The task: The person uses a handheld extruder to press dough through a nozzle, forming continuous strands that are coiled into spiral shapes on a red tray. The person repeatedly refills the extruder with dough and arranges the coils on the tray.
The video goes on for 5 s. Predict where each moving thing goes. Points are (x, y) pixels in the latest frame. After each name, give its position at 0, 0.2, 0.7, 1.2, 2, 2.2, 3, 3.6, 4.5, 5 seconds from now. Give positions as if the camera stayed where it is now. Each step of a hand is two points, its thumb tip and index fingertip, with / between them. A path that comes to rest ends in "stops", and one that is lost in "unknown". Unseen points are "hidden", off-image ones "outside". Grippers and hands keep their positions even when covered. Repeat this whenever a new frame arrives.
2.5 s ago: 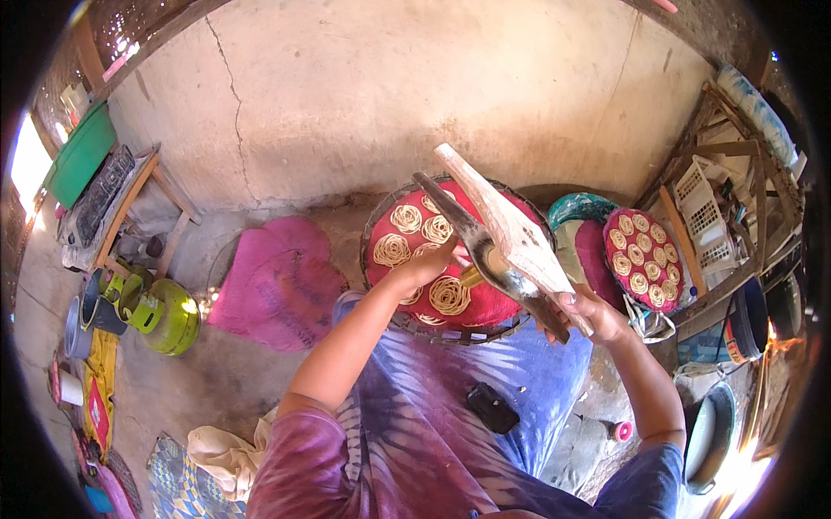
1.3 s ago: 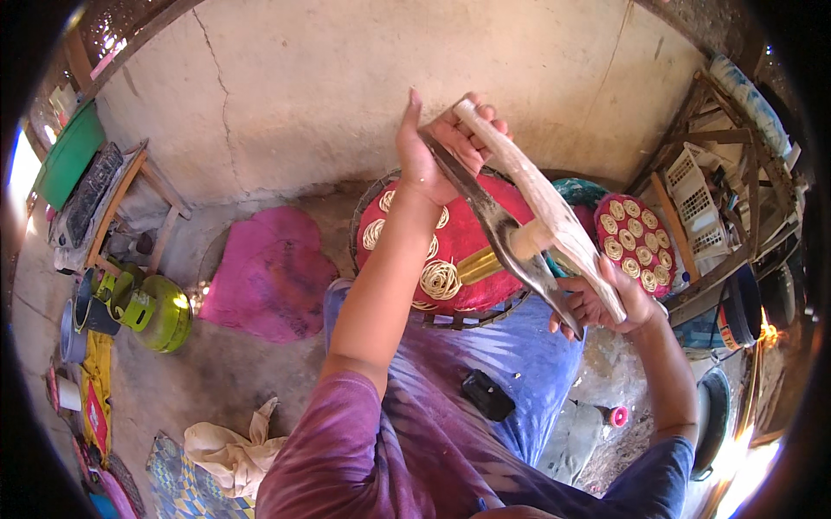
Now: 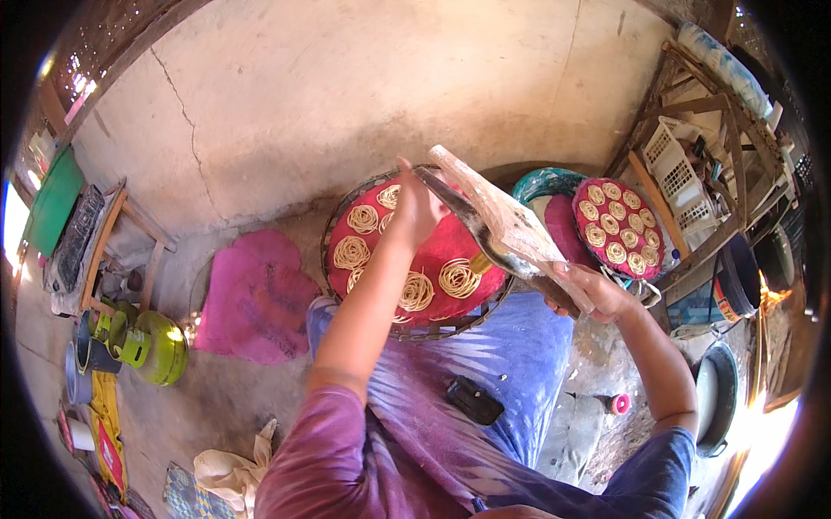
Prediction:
metal extruder body with brass barrel: (493, 252) (492, 253) (502, 240) (489, 235) (446, 222) (429, 215) (457, 217) (477, 210) (509, 225) (514, 228)
wooden extruder plunger: (512, 226) (515, 229) (526, 222) (522, 214) (449, 194) (437, 188) (472, 196) (498, 192) (520, 199) (526, 204)
left hand: (435, 159)/(461, 169) (470, 217)/(472, 226) (466, 228)/(466, 231) (389, 142)/(430, 143) (344, 146)/(364, 146) (329, 137)/(353, 138) (441, 194)/(450, 223) (429, 208)/(427, 191) (396, 135)/(427, 141) (407, 135)/(442, 136)
right hand: (558, 262)/(540, 285) (562, 269)/(538, 288) (566, 267)/(546, 279) (574, 270)/(544, 279) (497, 198)/(496, 236) (482, 197)/(488, 239) (519, 216)/(512, 250) (540, 221)/(527, 248) (564, 205)/(572, 258) (570, 214)/(571, 257)

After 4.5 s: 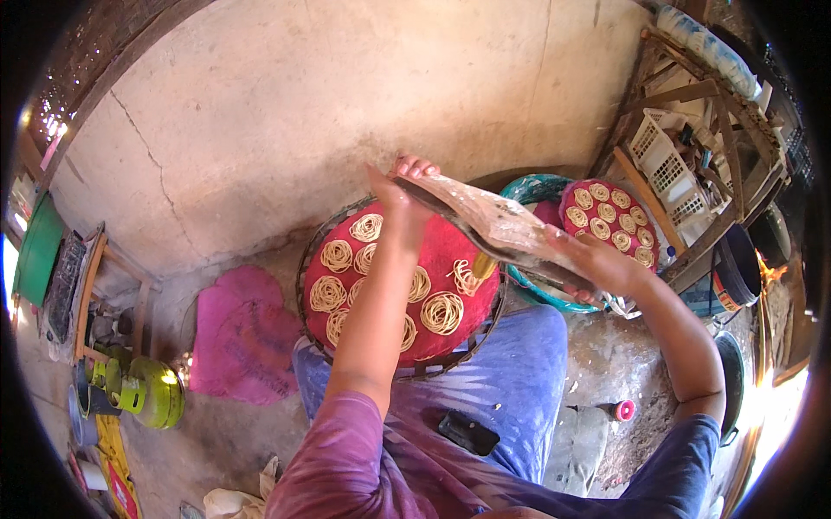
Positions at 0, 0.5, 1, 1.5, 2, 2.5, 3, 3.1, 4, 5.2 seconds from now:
metal extruder body with brass barrel: (491, 254) (497, 257) (499, 254) (516, 242) (452, 231) (447, 224) (454, 229) (452, 226) (475, 211) (566, 286)
wooden extruder plunger: (501, 224) (508, 229) (515, 232) (536, 222) (458, 205) (449, 197) (458, 202) (457, 198) (495, 191) (591, 281)
left hand: (362, 162)/(395, 167) (374, 162)/(410, 161) (483, 234)/(482, 250) (472, 253)/(459, 226) (346, 156)/(375, 160) (339, 155)/(362, 162) (361, 152)/(376, 160) (358, 150)/(385, 147) (418, 212)/(414, 208) (412, 236)/(428, 230)
right hand: (550, 229)/(563, 283) (557, 238)/(561, 282) (565, 254)/(556, 288) (582, 249)/(564, 272) (496, 206)/(508, 253) (483, 190)/(505, 236) (494, 202)/(512, 235) (497, 200)/(510, 235) (536, 209)/(524, 241) (591, 326)/(552, 328)

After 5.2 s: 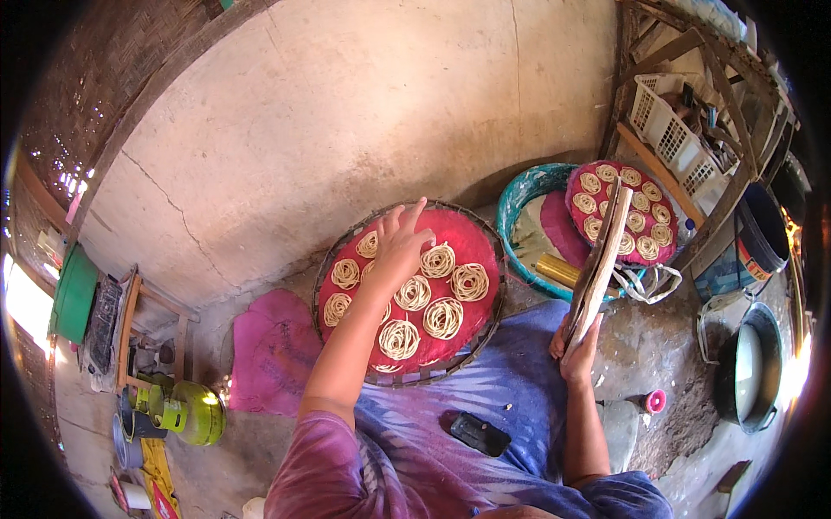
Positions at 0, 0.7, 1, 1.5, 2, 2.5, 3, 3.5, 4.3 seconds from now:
metal extruder body with brass barrel: (573, 278) (586, 273) (589, 269) (585, 269) (455, 320) (454, 443) (409, 366) (249, 296) (296, 279)
wooden extruder plunger: (599, 270) (610, 270) (615, 260) (611, 266) (489, 297) (430, 424) (466, 376) (408, 243) hidden
round red tray with woven rim: (410, 291) (410, 290) (408, 282) (415, 272) (408, 285) stops
dough-covered spatula: (566, 272) (566, 272) (566, 272) (566, 272) (566, 272) (566, 272) (566, 272) (566, 272) (552, 227)
left hand: (414, 247)/(429, 239) (449, 366)/(459, 365) (395, 363)/(416, 362) (318, 286)/(322, 277) (438, 345)/(426, 296) (435, 375)/(461, 380) (416, 381)/(413, 364) (257, 281)/(267, 249) (313, 281)/(274, 243)
right hand: (603, 317)/(563, 323) (611, 313)/(573, 319) (615, 310)/(576, 317) (612, 309)/(575, 316) (528, 338)/(509, 352) (452, 373)/(447, 360) (427, 319)/(400, 271) (533, 213)/(518, 201) (556, 228)/(559, 223)

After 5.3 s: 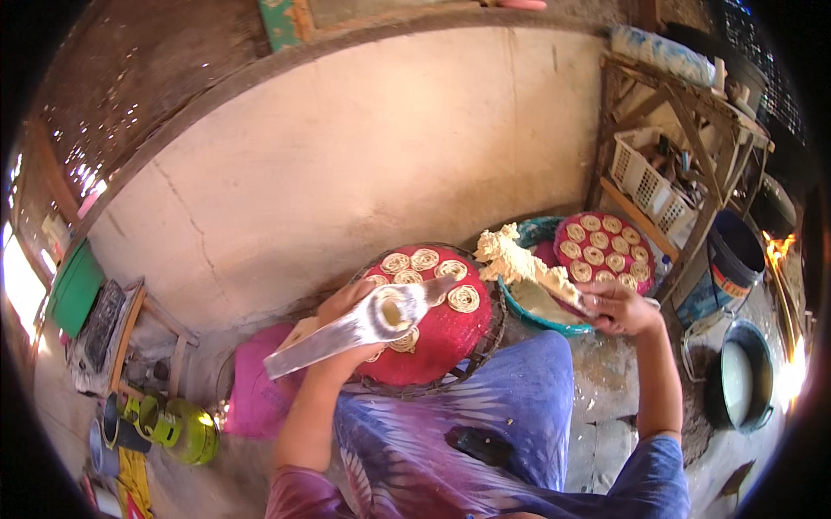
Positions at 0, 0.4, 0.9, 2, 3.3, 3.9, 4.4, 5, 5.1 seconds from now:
metal extruder body with brass barrel: (387, 313) (367, 308) (366, 335) (313, 329) (345, 337) (339, 315) (181, 417) (399, 407) (415, 418)
wooden extruder plunger: (301, 335) (307, 374) (271, 365) (272, 410) hidden (283, 390) (294, 407) (522, 369) (512, 373)
dough-covered spatula: (545, 278) (453, 306) (425, 322) (401, 339) (348, 293) (377, 355) (552, 306) (566, 323) (566, 323)
lump of pale dough: (503, 254) (395, 276) (385, 308) (324, 318) (359, 320) hidden hidden hidden hidden
left hand: (399, 326)/(379, 300) (403, 302)/(393, 274) (380, 329)/(357, 309) (337, 328)/(324, 314) (366, 326)/(351, 313) (356, 317)/(344, 303) (202, 412)/(191, 399) (425, 410)/(416, 380) (438, 425)/(432, 389)
right hand: (584, 302)/(569, 293) (487, 339)/(470, 321) (486, 321)/(446, 298) (484, 346)/(437, 317) (421, 356)/(399, 321) (436, 386)/(421, 367) (546, 316)/(551, 309) (537, 372)/(502, 354) (506, 411)/(509, 331)

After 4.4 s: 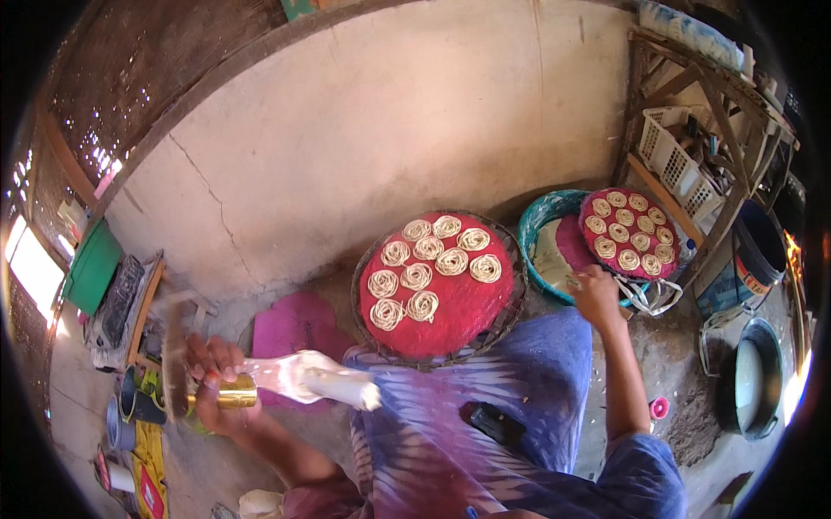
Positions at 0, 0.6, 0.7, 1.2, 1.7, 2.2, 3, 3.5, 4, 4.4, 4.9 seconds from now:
metal extruder body with brass barrel: (188, 387) (414, 379) (429, 391) (466, 396) (436, 345) (412, 305) (405, 315) (430, 293) (437, 282) (455, 278) (448, 264)
wooden extruder plunger: (304, 376) (542, 346) (532, 349) (490, 369) (482, 285) (416, 268) (417, 284) (453, 261) (461, 254) (484, 253) (487, 216)
dough-covered spatula: (575, 282) (589, 300) (589, 300) (589, 300) hidden hidden hidden hidden hidden hidden hidden
left hand: (210, 381)/(199, 368) (440, 383)/(432, 351) (452, 400)/(448, 361) (498, 431)/(515, 394) (322, 197)/(402, 172) (322, 249)/(345, 234) (315, 247)/(336, 241) (396, 268)/(425, 275) (407, 295)/(419, 290) (412, 335)/(402, 304) (337, 159)/(388, 135)
right hand: (568, 291)/(573, 284) (558, 349)/(522, 329) (523, 390)/(531, 304) (508, 434)/(504, 339) (578, 315)/(499, 392) (440, 280)/(456, 308) (446, 298)/(465, 333) (492, 283)/(488, 313) (494, 282)/(493, 314) (522, 293)/(513, 316) (538, 229)/(502, 287)

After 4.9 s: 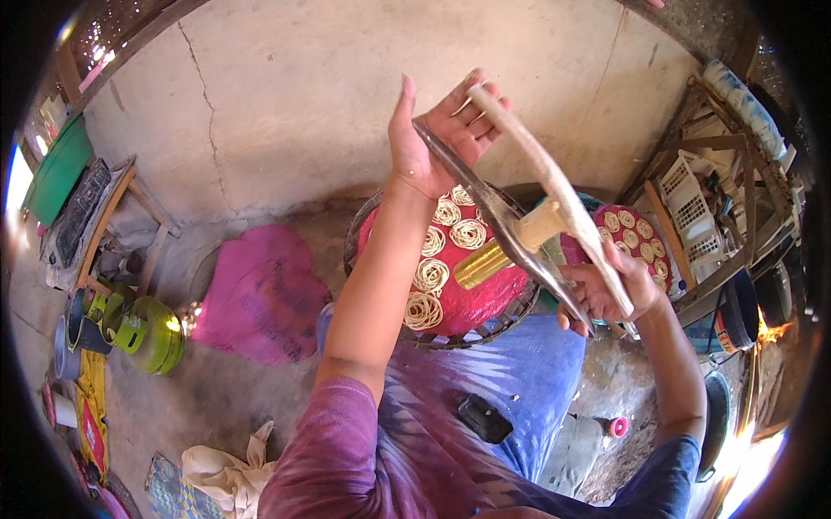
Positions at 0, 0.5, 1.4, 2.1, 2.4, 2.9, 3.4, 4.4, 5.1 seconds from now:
metal extruder body with brass barrel: (504, 244) (474, 235) (508, 243) (523, 230) (537, 236) (486, 277) (487, 277) (507, 273) (558, 270)
wooden extruder plunger: (564, 205) (493, 206) (529, 221) (549, 216) (571, 226) (510, 252) (503, 247) (533, 259) (588, 269)
left hand: (394, 82)/(470, 76) (393, 141)/(407, 143) (446, 158)/(474, 169) (477, 246)/(474, 241) (469, 252)/(459, 222) (395, 172)/(425, 176) (387, 169)/(412, 173) (484, 244)/(488, 265) (463, 316)/(465, 280)
right hand: (610, 237)/(544, 282) (533, 222)/(520, 260) (566, 248)/(553, 280) (578, 250)/(560, 277) (598, 267)/(574, 289) (551, 266)/(534, 312) (545, 264)/(546, 308) (569, 287)/(552, 313) (598, 314)/(568, 328)

